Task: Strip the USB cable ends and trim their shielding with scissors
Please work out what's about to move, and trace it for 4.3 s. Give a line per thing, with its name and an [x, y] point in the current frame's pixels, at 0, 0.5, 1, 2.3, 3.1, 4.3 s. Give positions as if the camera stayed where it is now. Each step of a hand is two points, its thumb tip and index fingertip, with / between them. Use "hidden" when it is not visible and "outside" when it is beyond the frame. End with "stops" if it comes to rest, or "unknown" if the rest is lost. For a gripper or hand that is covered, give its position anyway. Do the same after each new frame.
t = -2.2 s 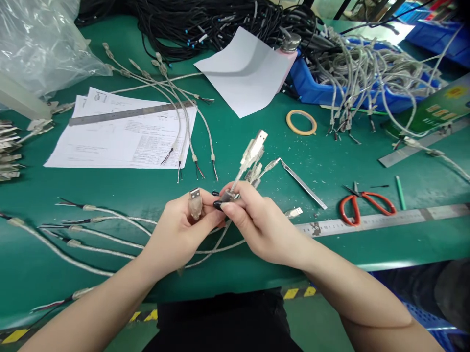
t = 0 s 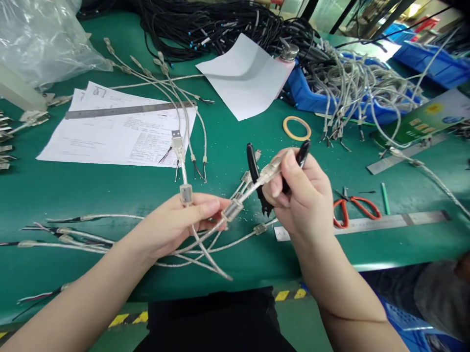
silver USB cable with plugs at both ends: [228, 278] [237, 265] [239, 263] [223, 267] [221, 268] [212, 269]
black-handled flush cutters: [270, 184] [249, 188] [245, 189] [226, 200] [232, 187] [223, 197]
left hand: [225, 199]/[233, 207] [231, 224]/[230, 213] [231, 223]/[236, 214] [231, 218]/[224, 215] [227, 207]/[220, 202] [224, 203]/[220, 195]
right hand: [285, 150]/[279, 165] [251, 165]/[243, 173] [236, 181]/[236, 194] [226, 205]/[222, 198] [239, 184]/[221, 182] [227, 201]/[213, 180]

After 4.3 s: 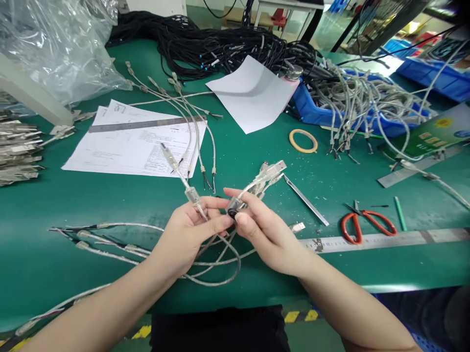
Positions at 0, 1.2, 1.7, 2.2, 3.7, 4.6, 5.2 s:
silver USB cable with plugs at both ends: [224, 283] [234, 289] [223, 282] [222, 280] [236, 284] [226, 283] [217, 307]
black-handled flush cutters: [234, 209] [258, 199] [232, 209] [231, 214] [262, 199] [235, 209] [252, 196]
left hand: [235, 216]/[231, 207] [246, 228]/[238, 216] [238, 225]/[228, 214] [238, 229]/[228, 219] [247, 232]/[246, 227] [235, 216]/[235, 215] [252, 230]/[238, 236]
right hand: [239, 214]/[224, 193] [251, 190]/[257, 199] [240, 214]/[226, 194] [232, 223]/[225, 208] [249, 194]/[262, 206] [240, 214]/[228, 203] [243, 206]/[240, 207]

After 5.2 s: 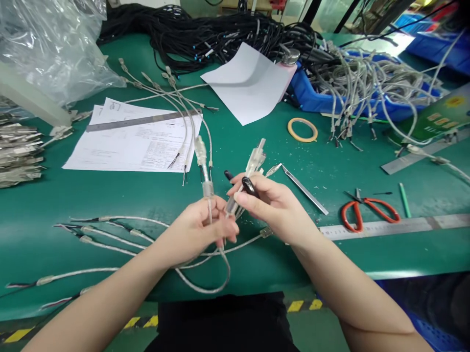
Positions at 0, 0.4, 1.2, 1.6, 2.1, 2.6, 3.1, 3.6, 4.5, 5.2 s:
silver USB cable with plugs at both ends: [209, 291] [202, 309] [210, 310] [208, 320] [203, 316] [189, 321] [188, 319] [175, 314] [166, 312] [162, 311]
black-handled flush cutters: [245, 186] [248, 181] [286, 166] [312, 170] [315, 173] [319, 177] stops
slim metal utility knife: [305, 191] [305, 191] [305, 191] [305, 191] [304, 181] [250, 174] [254, 181] [249, 179] [231, 196] [229, 195]
left hand: [244, 219]/[233, 226] [236, 208]/[233, 218] [227, 199]/[234, 194] [235, 212]/[224, 201] [229, 208]/[220, 199] [230, 206]/[233, 206] [233, 213]/[238, 205] [218, 200]/[224, 187] [216, 201]/[225, 181] [216, 202]/[223, 186]
right hand: [235, 195]/[232, 197] [234, 191]/[231, 189] [276, 164]/[274, 162] [313, 159]/[310, 162] [298, 160]/[303, 167] [237, 180]/[229, 183] [238, 183]/[241, 190] [253, 180]/[234, 174] [231, 199]/[227, 188] [231, 200]/[226, 188]

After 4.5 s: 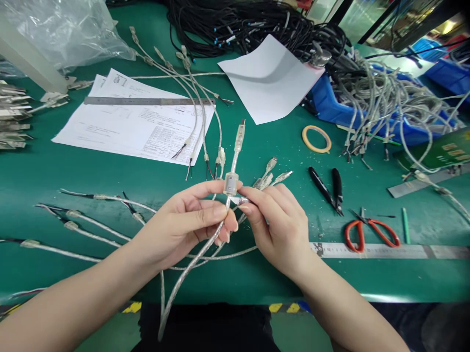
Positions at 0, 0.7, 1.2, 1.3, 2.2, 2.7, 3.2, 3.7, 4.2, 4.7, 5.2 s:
silver USB cable with plugs at both ends: [161, 336] [156, 336] [202, 316] [203, 314] [206, 310] [202, 318] [200, 319] [205, 313] [210, 312] [210, 317] [205, 298]
slim metal utility knife: [245, 202] [245, 202] [246, 205] [243, 206] [244, 202] [245, 200] [245, 200] [273, 209] [277, 213] [271, 211] [326, 189]
left hand: [227, 206]/[239, 185] [228, 207]/[236, 190] [231, 205]/[232, 190] [230, 205]/[230, 190] [232, 208]/[230, 191] [234, 206]/[229, 193] [233, 206]/[229, 191] [238, 216]/[235, 191] [243, 220]/[239, 195] [244, 217]/[241, 195] [220, 188]/[214, 193]
right hand: [243, 205]/[238, 191] [243, 206]/[238, 192] [244, 208]/[237, 192] [240, 210]/[235, 193] [242, 207]/[239, 188] [244, 204]/[242, 185] [243, 203]/[241, 184] [244, 212]/[237, 214] [245, 212]/[243, 219] [245, 208]/[240, 213] [296, 181]/[282, 178]

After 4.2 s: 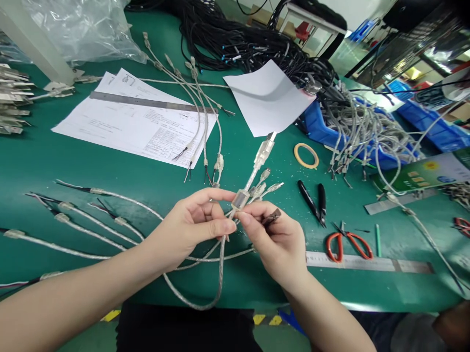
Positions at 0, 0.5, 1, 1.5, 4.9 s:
silver USB cable with plugs at both ends: [203, 307] [204, 312] [195, 299] [196, 295] hidden
slim metal utility knife: [269, 219] [267, 218] [335, 209] hidden [317, 203]
bunch of silver USB cables with stripped ends: [117, 235] [117, 235] [117, 235] [177, 254] hidden
left hand: [239, 222]/[237, 200] [240, 220]/[238, 200] [218, 192]/[211, 197] [237, 268]/[228, 219] unknown
right hand: [241, 216]/[239, 222] [241, 212]/[236, 216] [288, 191]/[276, 187] [335, 190]/[316, 185] [310, 193]/[301, 184]

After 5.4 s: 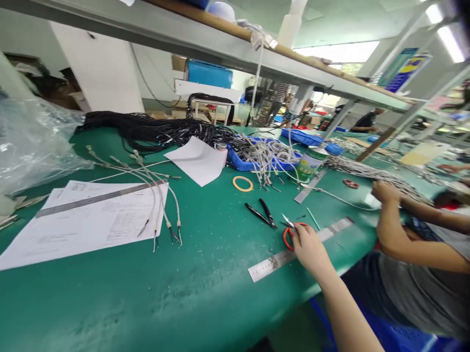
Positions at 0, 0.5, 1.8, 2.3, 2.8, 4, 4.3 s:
slim metal utility knife: [292, 227] [295, 234] hidden [295, 234] [303, 244] stops
bunch of four silver USB cables with stripped ends: [158, 190] [158, 190] [145, 183] [142, 209] [134, 299] [170, 310] [181, 292]

